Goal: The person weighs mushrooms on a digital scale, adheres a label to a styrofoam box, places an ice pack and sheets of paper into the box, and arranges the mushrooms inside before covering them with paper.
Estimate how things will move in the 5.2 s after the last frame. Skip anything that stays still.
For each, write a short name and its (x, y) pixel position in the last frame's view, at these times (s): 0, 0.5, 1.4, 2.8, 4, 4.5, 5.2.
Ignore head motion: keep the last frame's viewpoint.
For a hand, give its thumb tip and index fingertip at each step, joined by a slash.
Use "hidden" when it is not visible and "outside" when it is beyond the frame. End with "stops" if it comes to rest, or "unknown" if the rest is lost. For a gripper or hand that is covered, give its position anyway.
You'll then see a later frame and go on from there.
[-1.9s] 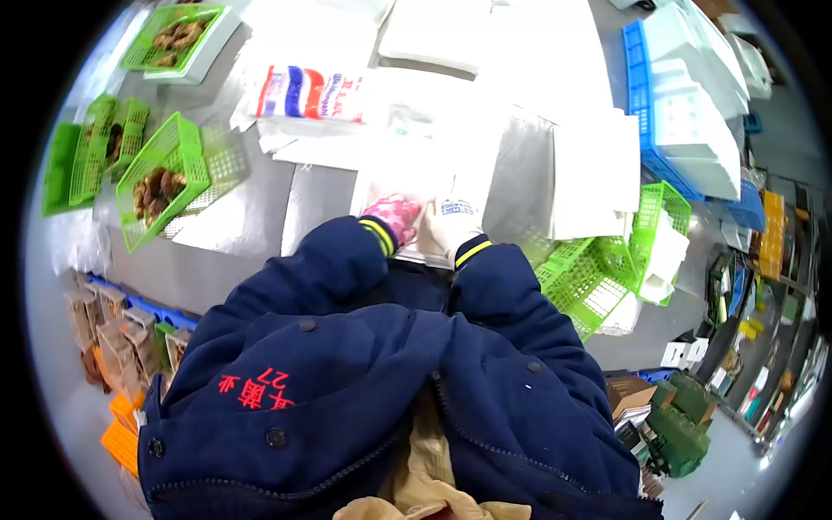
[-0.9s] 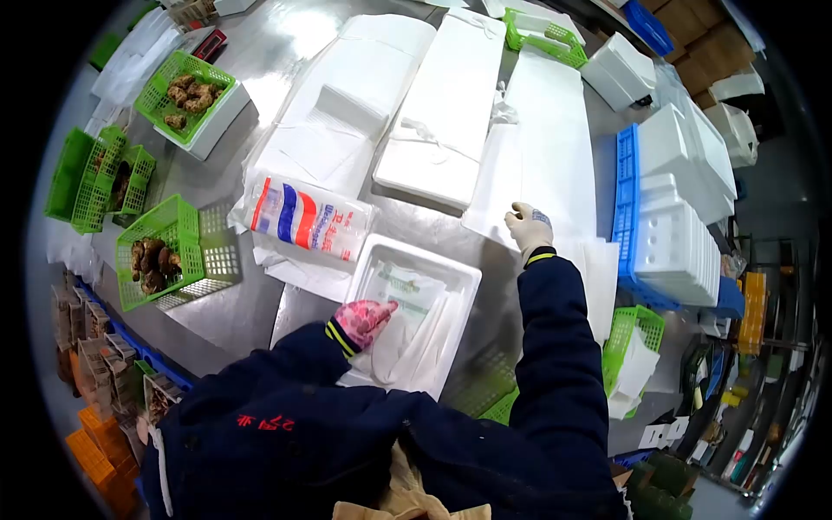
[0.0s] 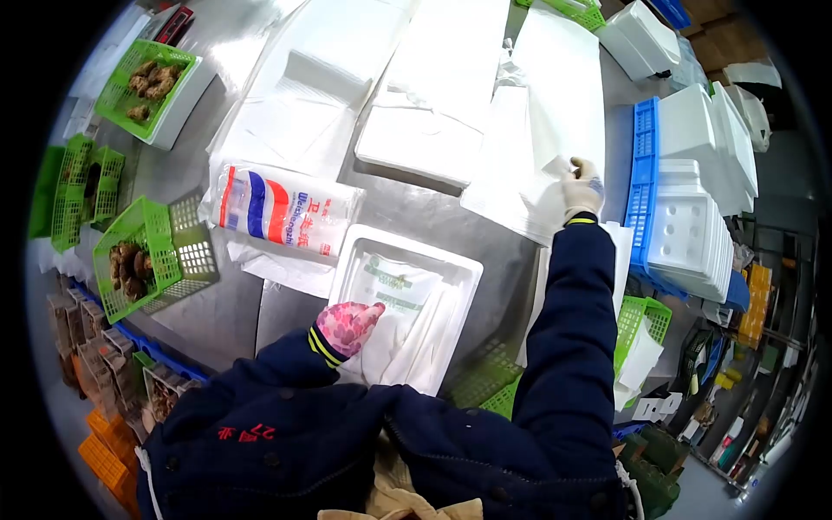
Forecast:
large smooth white paper sheet: (564, 123) outside outside (302, 468) (379, 315) stops
embossed white tissue sheet: hidden hidden hidden hidden (383, 60) (158, 236) outside
left hand: (370, 323)/(380, 310) (321, 519)/outside outside (302, 487)/(305, 470) (304, 298)/(309, 278) (272, 477)/(262, 464) outside
right hand: (567, 172)/(573, 162) outside outside (332, 493)/(329, 479) (391, 78)/(402, 70) (289, 483)/(250, 438) outside

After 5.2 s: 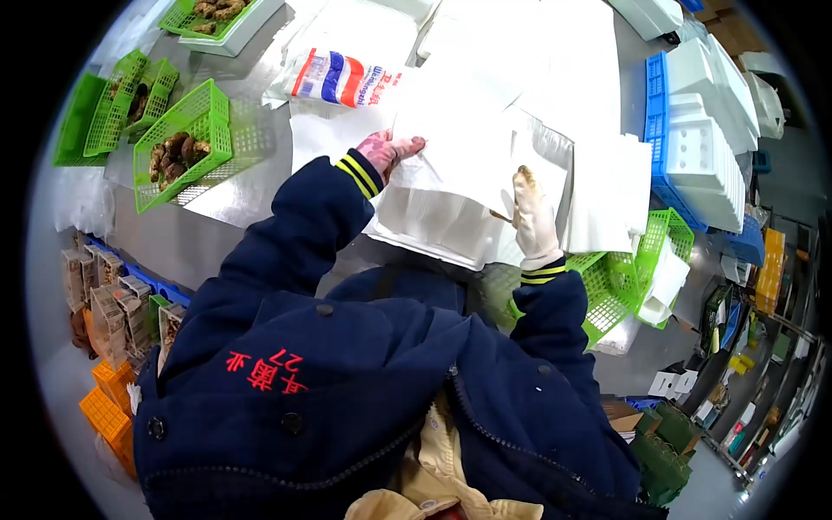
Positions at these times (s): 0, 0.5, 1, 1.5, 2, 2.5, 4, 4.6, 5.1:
embossed white tissue sheet: (462, 136) (454, 158) (431, 164) (395, 174) (195, 200) (464, 167) stops
green plastic basket: (182, 146) (182, 146) (182, 146) (182, 146) (182, 146) (89, 223) (256, 163) stops
small-capped brown mushroom: hidden hidden hidden hidden hidden hidden (397, 172) (476, 203) (430, 211)
left hand: (423, 141)/(429, 143) (408, 192)/(414, 166) (388, 202)/(390, 193) (375, 245)/(378, 235) (190, 288)/(191, 271) (107, 229)/(108, 227) (375, 178)/(388, 170) (459, 205)/(460, 191) (414, 210)/(415, 203)
right hand: (522, 179)/(524, 168) (488, 212)/(491, 193) (464, 218)/(463, 210) (406, 223)/(402, 217) (212, 243)/(209, 226) (138, 238)/(136, 226) (444, 163)/(448, 156) (493, 214)/(496, 198) (444, 223)/(446, 213)

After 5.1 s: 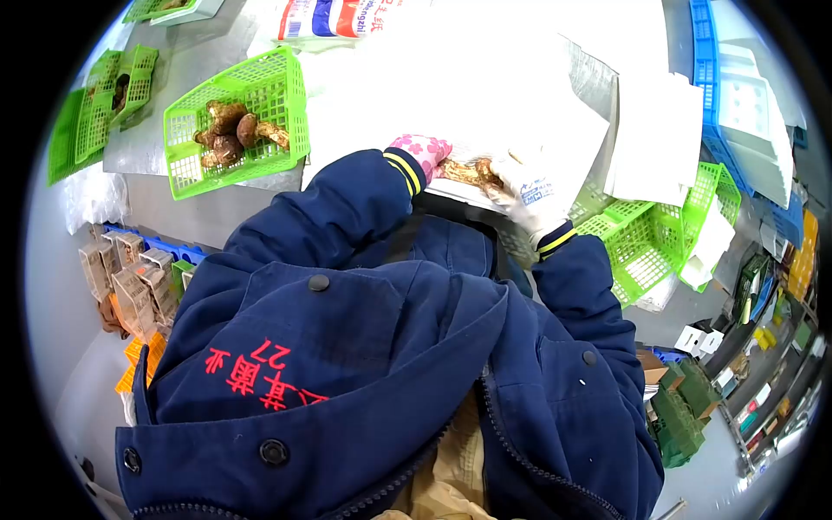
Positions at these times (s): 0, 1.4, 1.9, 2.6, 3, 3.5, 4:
embossed white tissue sheet: (487, 104) (483, 93) (480, 99) (471, 95) (481, 94) (464, 79) (463, 79)
left hand: (440, 169)/(441, 158) (371, 101)/(360, 71) (381, 107)/(355, 66) (363, 134)/(354, 123) (386, 116)/(388, 96) (406, 158)/(424, 147) (238, 232)/(241, 226)
right hand: (492, 192)/(494, 174) (509, 80)/(516, 76) (513, 131)/(522, 118) (460, 152)/(472, 151) (472, 154)/(489, 150) (436, 90)/(441, 84) (255, 246)/(247, 218)

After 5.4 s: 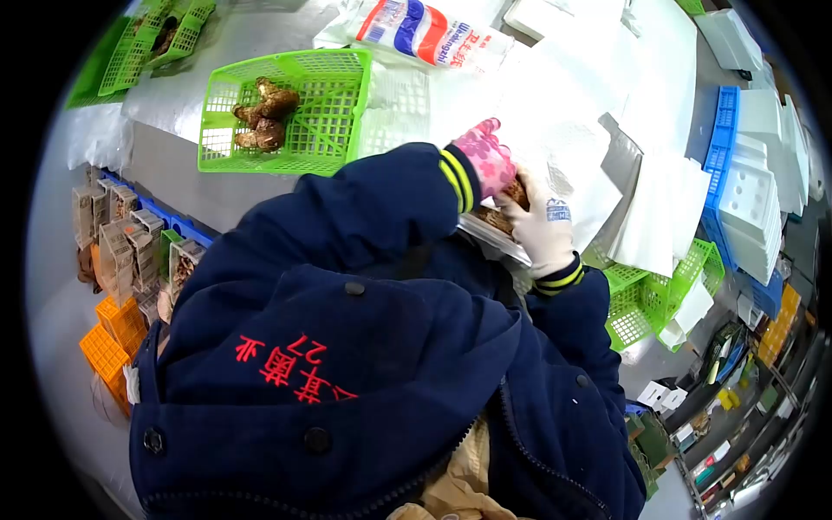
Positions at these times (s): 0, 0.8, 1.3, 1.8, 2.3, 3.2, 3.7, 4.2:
dark-capped long mushroom: (515, 192) (498, 178) (530, 181) (387, 220) (413, 183) (512, 182) (552, 170) (577, 174)
left hand: (490, 176)/(498, 171) (480, 183)/(490, 153) (528, 194)/(536, 165) (314, 252)/(315, 215) (213, 124)/(204, 112) (511, 154)/(517, 133) (529, 203)/(524, 176) (578, 217)/(575, 205)
right hand: (498, 194)/(515, 167) (518, 196)/(527, 177) (555, 205)/(561, 189) (362, 255)/(364, 226) (486, 181)/(497, 164) (534, 202)/(543, 172) (569, 197)/(548, 182) (619, 226)/(631, 203)

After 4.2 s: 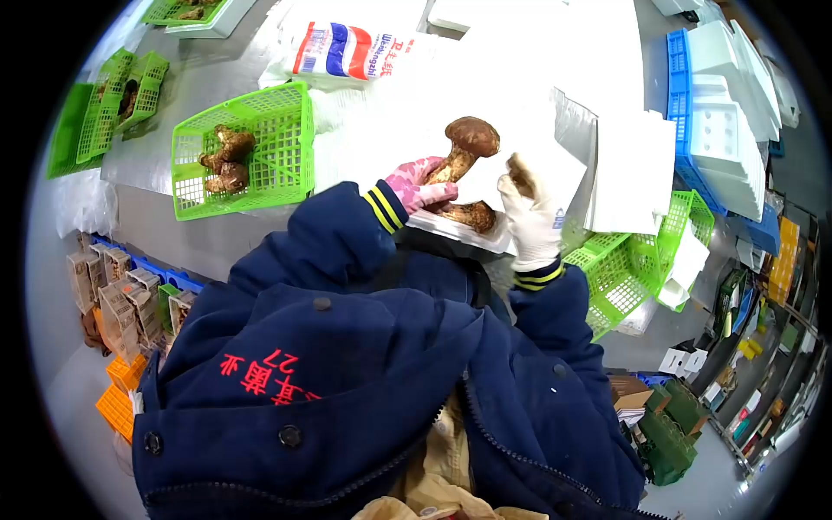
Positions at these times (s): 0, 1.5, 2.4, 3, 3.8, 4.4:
embossed white tissue sheet: (494, 123) (494, 123) (494, 123) (476, 171) (447, 167) (447, 167)
small-capped brown mushroom: (464, 214) (471, 219) (414, 177) (444, 174) (424, 185) (442, 200)
dark-capped long mushroom: (462, 149) (534, 213) (454, 220) (466, 219) stops
left hand: (455, 188)/(458, 178) (448, 225)/(447, 210) (394, 200)/(393, 187) (426, 198)/(421, 183) (392, 177)/(394, 160) (424, 203)/(431, 189)
right hand: (501, 184)/(514, 158) (546, 217)/(554, 206) (469, 230)/(486, 213) (458, 225)/(464, 205) (438, 199)/(449, 178) (452, 213)/(461, 204)

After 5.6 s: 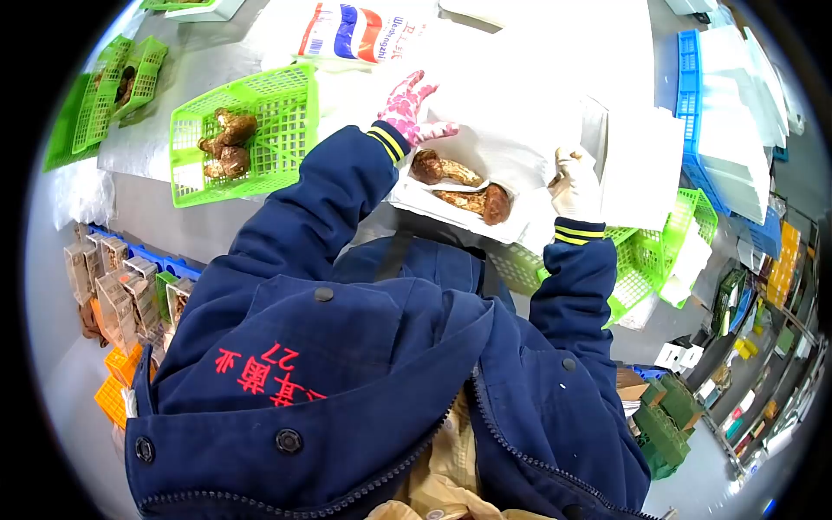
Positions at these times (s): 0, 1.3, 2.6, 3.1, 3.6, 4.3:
embossed white tissue sheet: (501, 130) (485, 144) (502, 118) stops
broad-capped thick mushroom: (235, 126) (235, 126) (153, 174) (425, 124) (458, 117) (498, 129)
left hand: (455, 132)/(431, 76) (424, 184)/(438, 158) (96, 225)/(104, 203) (357, 58)/(405, 96) (474, 111)/(482, 122) (538, 158)/(523, 145)
right hand: (562, 151)/(564, 153) (519, 186)/(528, 169) (228, 246)/(227, 216) (390, 163)/(385, 174) (456, 176)/(484, 145) (638, 203)/(629, 189)

